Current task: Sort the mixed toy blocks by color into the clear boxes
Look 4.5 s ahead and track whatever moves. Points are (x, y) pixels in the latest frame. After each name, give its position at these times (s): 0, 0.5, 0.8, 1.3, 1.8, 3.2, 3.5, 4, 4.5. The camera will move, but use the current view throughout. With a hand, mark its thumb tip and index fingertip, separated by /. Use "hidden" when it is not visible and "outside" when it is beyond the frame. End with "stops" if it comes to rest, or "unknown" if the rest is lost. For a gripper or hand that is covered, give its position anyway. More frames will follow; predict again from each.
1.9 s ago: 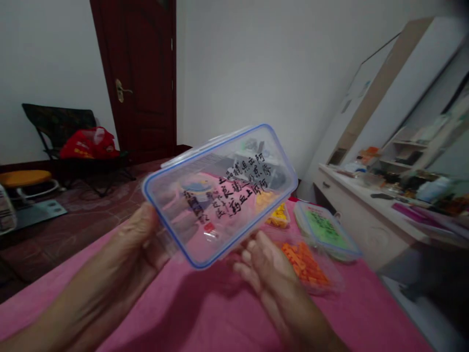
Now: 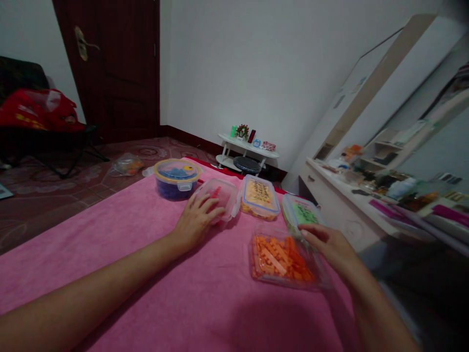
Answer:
thin clear plastic lid: (287, 255) (283, 254) (287, 248) (290, 241) (298, 219) (283, 254) (284, 252) (286, 251) (289, 210)
left hand: (216, 219)/(225, 213) (255, 249)/(254, 228) (257, 246)/(272, 219) (260, 229)/(267, 223) (272, 213)/(265, 215) (256, 228)/(252, 229) (260, 230)/(254, 227) (260, 232)/(254, 224) (253, 201)/(248, 198)
right hand: (301, 230)/(297, 228) (312, 251)/(305, 241) (319, 274)/(309, 245) (328, 250)/(322, 242) (346, 241)/(341, 235) (310, 245)/(308, 244) (307, 244)/(309, 243) (321, 239)/(317, 237) (292, 265)/(280, 248)

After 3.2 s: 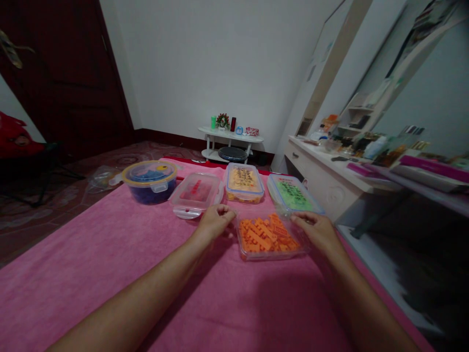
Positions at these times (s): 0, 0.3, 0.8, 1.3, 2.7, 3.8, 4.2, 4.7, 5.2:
thin clear plastic box with labels: (269, 240) (269, 240) (269, 240) (269, 240) (269, 240) (269, 240) (269, 240) (270, 236) (236, 235)
thin clear plastic lid: (268, 231) (268, 230) (269, 228) (260, 188) (265, 211) (269, 227) (274, 229) (343, 295) (324, 287)
bunch of orange toy blocks: (267, 236) (267, 236) (267, 236) (267, 236) (267, 236) (267, 236) (267, 236) (268, 234) (235, 233)
left hand: (238, 212)/(235, 215) (241, 214)/(236, 212) (241, 216)/(236, 209) (224, 187)/(221, 184) (234, 196)/(231, 194) (248, 224)/(245, 226) (243, 221)/(240, 227) (245, 229)/(246, 227) (202, 229)/(213, 211)
right hand: (292, 217)/(292, 217) (289, 217)/(292, 215) (299, 209)/(297, 209) (274, 239)/(262, 227) (270, 232)/(266, 230) unknown

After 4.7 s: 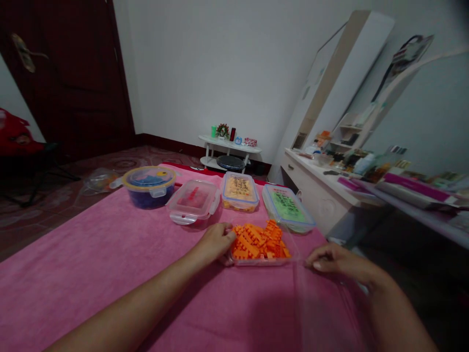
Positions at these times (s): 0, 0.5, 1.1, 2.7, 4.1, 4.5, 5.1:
thin clear plastic box with labels: (262, 244) (223, 243) (233, 235) hidden hidden outside (117, 209)
thin clear plastic lid: (326, 303) (309, 295) (309, 295) (309, 295) (178, 268) (65, 280) (75, 285)
bunch of orange toy blocks: (260, 242) (221, 241) (229, 258) (220, 267) stops
left hand: (238, 237)/(239, 235) (197, 235)/(208, 218) (208, 251)/(209, 213) unknown
right hand: (317, 265)/(312, 268) (284, 242)/(276, 222) (252, 250)/(257, 220) (301, 246)/(302, 236) (215, 222)/(220, 212) (131, 219)/(143, 205) (164, 224)/(197, 188)

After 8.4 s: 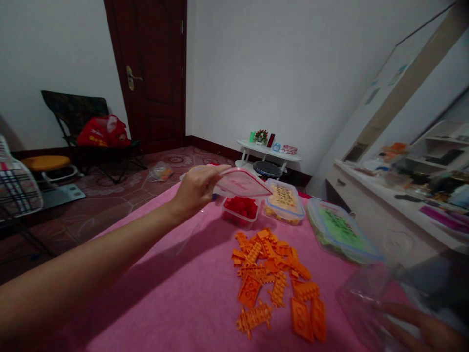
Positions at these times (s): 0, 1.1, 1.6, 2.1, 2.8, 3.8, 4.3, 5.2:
thin clear plastic box with labels: hidden (426, 334) (419, 321) (410, 305) stops
red-rimmed clear lid: (240, 182) (175, 238) stops
clear rectangular container for red blocks: (241, 208) (241, 208) (241, 208) (244, 207) (285, 229) (313, 218) (287, 210) (264, 210)
bunch of red toy blocks: (241, 206) (241, 206) (241, 206) (245, 205) (285, 226) (309, 221) (269, 243) (273, 249)

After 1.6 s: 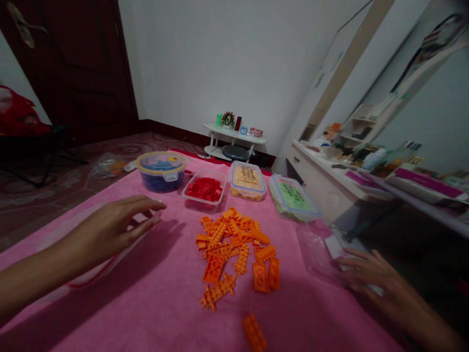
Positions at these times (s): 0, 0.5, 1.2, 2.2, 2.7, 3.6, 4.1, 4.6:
thin clear plastic box with labels: (336, 254) (327, 245) stops
clear rectangular container for red blocks: (204, 192) (206, 191) (241, 205) (269, 191) (245, 187) (216, 189) (86, 223) (68, 237)
bunch of red toy blocks: (204, 189) (208, 189) (242, 201) (265, 194) (229, 221) (223, 225) stops
left hand: (157, 218)/(165, 209) (202, 203)/(208, 204) (229, 226)/(240, 223) (227, 200)/(221, 189) (217, 191)/(220, 187) (203, 183)/(206, 177) (85, 209)/(95, 207) (100, 193)/(102, 185)
right hand: (350, 285)/(341, 277) (322, 270)/(311, 250) (262, 207)/(252, 202) (274, 197)/(285, 178) (251, 206)/(255, 179) (237, 207)/(245, 181) (231, 210)/(231, 194) (258, 194)/(265, 184)

